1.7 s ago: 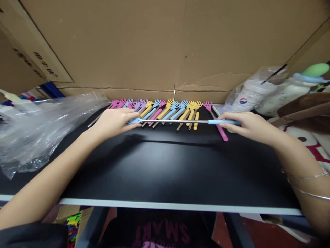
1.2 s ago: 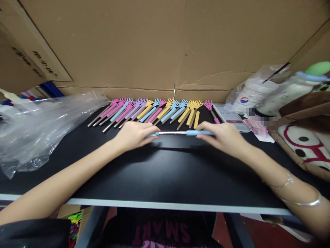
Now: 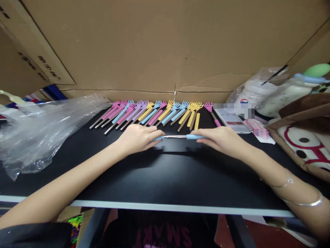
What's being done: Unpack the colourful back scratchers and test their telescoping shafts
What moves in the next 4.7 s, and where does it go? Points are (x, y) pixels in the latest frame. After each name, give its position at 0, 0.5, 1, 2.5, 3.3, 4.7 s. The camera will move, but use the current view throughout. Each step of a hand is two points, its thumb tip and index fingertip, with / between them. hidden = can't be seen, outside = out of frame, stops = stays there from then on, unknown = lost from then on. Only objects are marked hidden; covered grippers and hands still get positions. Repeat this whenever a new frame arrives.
blue telescopic back scratcher: (178, 137) (179, 127) (179, 134) (176, 124) (180, 121) (177, 125)
left hand: (160, 138)/(158, 134) (145, 126)/(144, 127) (158, 135)/(156, 132) (144, 126)/(143, 124) (141, 125)/(140, 122) (143, 130)/(144, 128)
right hand: (198, 140)/(192, 136) (214, 129)/(212, 130) (204, 135)/(201, 135) (212, 127)/(208, 125) unknown

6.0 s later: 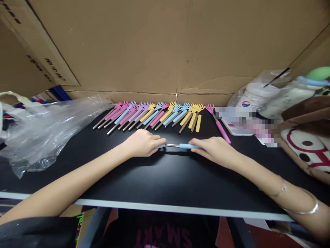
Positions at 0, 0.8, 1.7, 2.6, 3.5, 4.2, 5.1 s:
blue telescopic back scratcher: (176, 145) (179, 126) (183, 129) (179, 143) (179, 140) (181, 125) (178, 144)
left hand: (155, 143)/(159, 141) (138, 126)/(142, 125) (139, 129)/(143, 131) (156, 143)/(162, 142) (153, 138)/(158, 139) (136, 127)/(138, 129) (162, 145)/(164, 141)
right hand: (194, 146)/(193, 146) (221, 128)/(217, 132) (227, 129)/(221, 133) (193, 148)/(191, 146) (198, 141)/(196, 140) (223, 128)/(219, 131) (193, 146)/(192, 146)

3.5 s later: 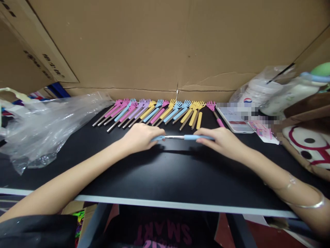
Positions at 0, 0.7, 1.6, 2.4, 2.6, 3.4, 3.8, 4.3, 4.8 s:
blue telescopic back scratcher: (179, 137) (182, 123) (179, 140) (211, 105) (223, 104) (215, 116) stops
left hand: (153, 135)/(158, 136) (136, 124)/(138, 127) (162, 143)/(164, 138) (151, 128)/(153, 126) (148, 128)/(156, 130) (153, 132)/(156, 132) stops
right hand: (199, 138)/(197, 138) (224, 125)/(220, 129) (193, 143)/(193, 143) (231, 113)/(227, 109) (238, 111)/(232, 108) (221, 125)/(216, 118) (222, 124)/(219, 117) (220, 125)/(217, 119) (215, 129)/(213, 123)

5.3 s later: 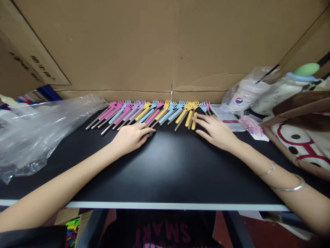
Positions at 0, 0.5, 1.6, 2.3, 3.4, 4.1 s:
yellow telescopic back scratcher: (192, 114) (197, 115) (197, 114) (199, 105) (156, 138) (154, 133)
yellow handle grip: (194, 121) (201, 123) (203, 125) (209, 117) (195, 128) (192, 133)
left hand: (148, 134)/(154, 131) (148, 135)/(153, 132) (146, 132)/(152, 133) (146, 133)/(151, 135) (156, 140)/(158, 136) (153, 135)/(153, 132)
right hand: (198, 129)/(193, 120) (197, 130)/(197, 128) (200, 126)/(197, 123) (206, 121)/(203, 117) (191, 132)/(192, 131) (187, 136)/(188, 136)

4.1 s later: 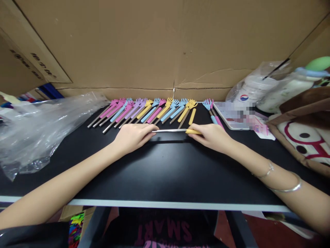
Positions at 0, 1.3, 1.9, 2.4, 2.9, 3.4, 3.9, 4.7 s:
right hand: (190, 134)/(191, 134) (188, 136)/(191, 137) (190, 132)/(191, 132) (189, 136)/(189, 134) (186, 140)/(189, 143) (189, 135)/(192, 136) (189, 134)/(191, 133) (187, 137)/(187, 135)

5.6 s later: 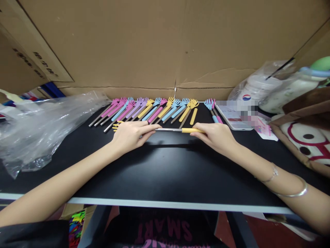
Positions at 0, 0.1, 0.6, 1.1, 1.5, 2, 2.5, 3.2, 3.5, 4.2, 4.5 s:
yellow handle grip: (192, 130) (192, 131) (190, 137) (191, 133) (191, 133) (190, 133) (191, 133) (189, 140) (188, 139) (189, 134) (190, 134)
left hand: (154, 131)/(158, 126) (154, 131)/(158, 126) (155, 133)/(159, 129) (156, 133)/(157, 132) (157, 135)/(159, 136) (157, 135)/(159, 133) (156, 133)/(158, 129) (157, 137)/(157, 133) stops
right hand: (190, 132)/(196, 135) (190, 133)/(195, 137) (189, 137)/(193, 144) (189, 135)/(195, 137) (189, 135)/(194, 132) (189, 136)/(194, 133) (188, 136)/(192, 137) (187, 140)/(193, 149) (187, 140)/(193, 145) (188, 136)/(191, 135) (188, 136)/(190, 132)

